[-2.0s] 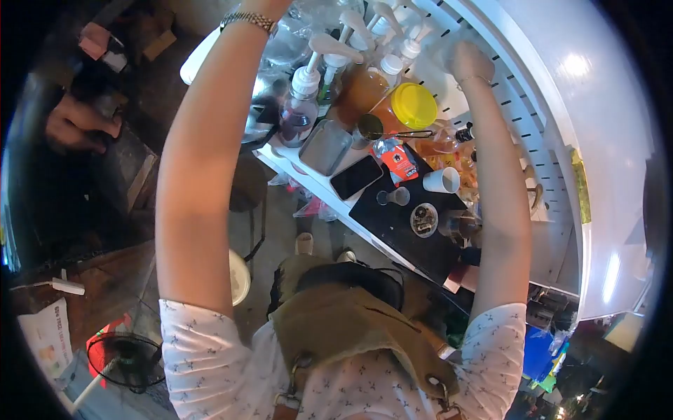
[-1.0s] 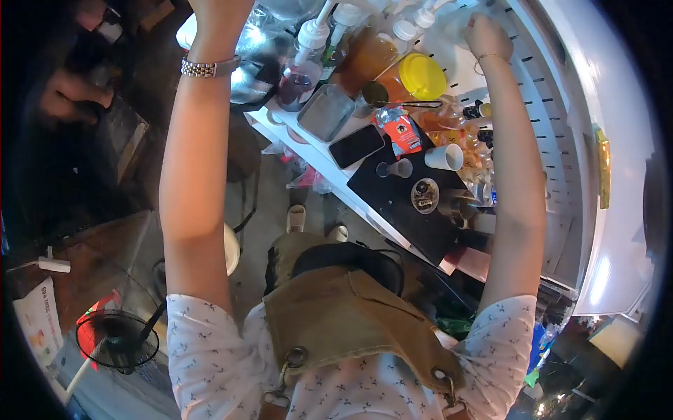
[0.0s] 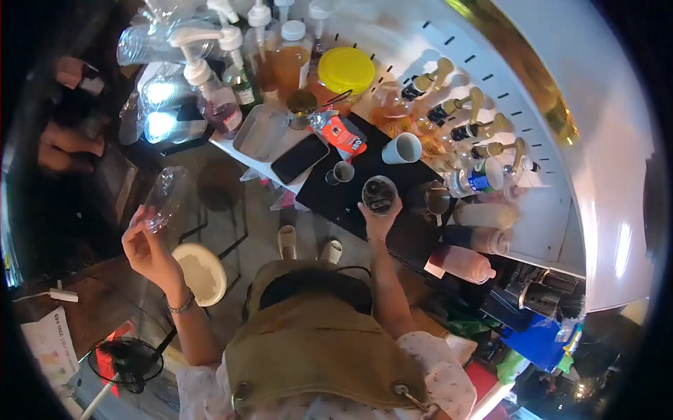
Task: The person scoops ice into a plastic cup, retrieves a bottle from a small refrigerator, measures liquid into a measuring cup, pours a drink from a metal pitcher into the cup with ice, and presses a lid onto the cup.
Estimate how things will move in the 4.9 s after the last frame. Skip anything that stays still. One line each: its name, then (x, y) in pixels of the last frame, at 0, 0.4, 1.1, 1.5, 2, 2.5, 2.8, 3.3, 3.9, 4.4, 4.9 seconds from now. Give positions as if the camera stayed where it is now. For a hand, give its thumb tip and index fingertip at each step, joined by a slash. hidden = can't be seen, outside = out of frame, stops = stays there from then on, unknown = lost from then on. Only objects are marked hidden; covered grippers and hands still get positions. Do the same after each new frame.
clear plastic lid: (166, 199) (205, 222) (280, 221) (329, 240) (366, 222) (423, 256) (438, 271) (446, 281) (448, 276) (437, 260) (423, 248)
white leak-proof paper sheet: hidden hidden hidden hidden hidden hidden hidden hidden (310, 19) (393, 212) (396, 189)
left hand: (146, 224)/(144, 221) (183, 251)/(179, 248) (254, 241)/(249, 239) (299, 246)/(300, 243) (304, 85)/(319, 69) (311, 8)/outside (301, 2)/outside outside (274, 57)/(289, 17) (385, 194)/(390, 171) (378, 180)/(386, 166)
right hand: (359, 206)/(395, 193) (372, 204)/(400, 192) (366, 211)/(394, 188) (381, 246)/(399, 219) (384, 231)/(391, 206) (428, 272)/(442, 256) (440, 286)/(453, 275) (448, 295)/(457, 283) (451, 287)/(461, 274) (443, 271)/(451, 257) (433, 257)/(439, 242)

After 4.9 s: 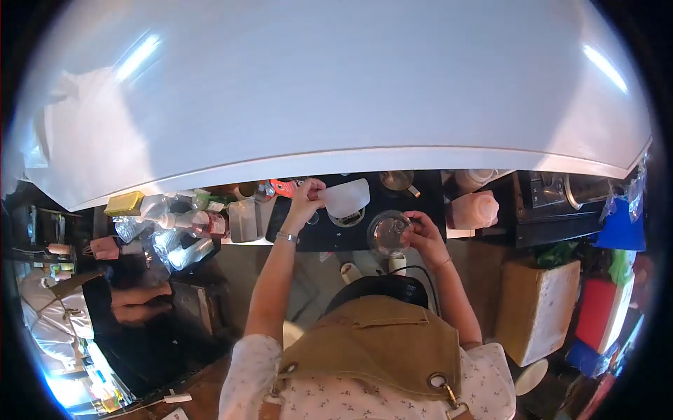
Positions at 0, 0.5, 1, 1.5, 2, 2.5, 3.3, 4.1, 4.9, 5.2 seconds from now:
clear plastic lid: (389, 233) (384, 235) (385, 239) (345, 207) (344, 209) stops
white leak-proof paper sheet: (346, 197) (346, 198) (349, 205) (343, 209) stops
left hand: (325, 202)/(323, 187) (330, 211)/(326, 199) (342, 224)/(335, 208) (336, 227)/(325, 210) (330, 227)/(321, 216) (332, 224)/(327, 212) (335, 225)/(328, 210) (340, 230)/(322, 207) (344, 229)/(331, 204) (344, 229)/(331, 204)
right hand: (405, 236)/(405, 216) (401, 236)/(401, 217) (401, 239)/(401, 219) (353, 206)/(352, 191) (351, 205)/(349, 188) (353, 205)/(346, 189) (367, 211)/(349, 189) stops

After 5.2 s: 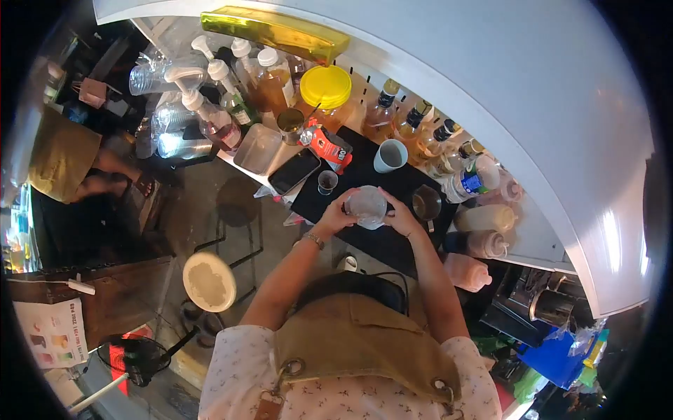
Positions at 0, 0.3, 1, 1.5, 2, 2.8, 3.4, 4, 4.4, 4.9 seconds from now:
left hand: (358, 220)/(360, 190) (357, 221)/(360, 191) (359, 220)/(361, 188) (358, 218)/(359, 188) (357, 219)/(361, 188) (355, 220)/(357, 190) (370, 223)/(351, 187) (322, 252)/(302, 222) (292, 255)/(286, 237) (257, 286)/(257, 285)
right hand: (382, 219)/(380, 186) (381, 222)/(379, 188) (380, 218)/(379, 185) (381, 218)/(379, 186) (381, 220)/(380, 186) (384, 220)/(379, 185) (370, 223)/(360, 186) (358, 226)/(353, 188) (349, 229)/(337, 193) (317, 269)/(312, 264)

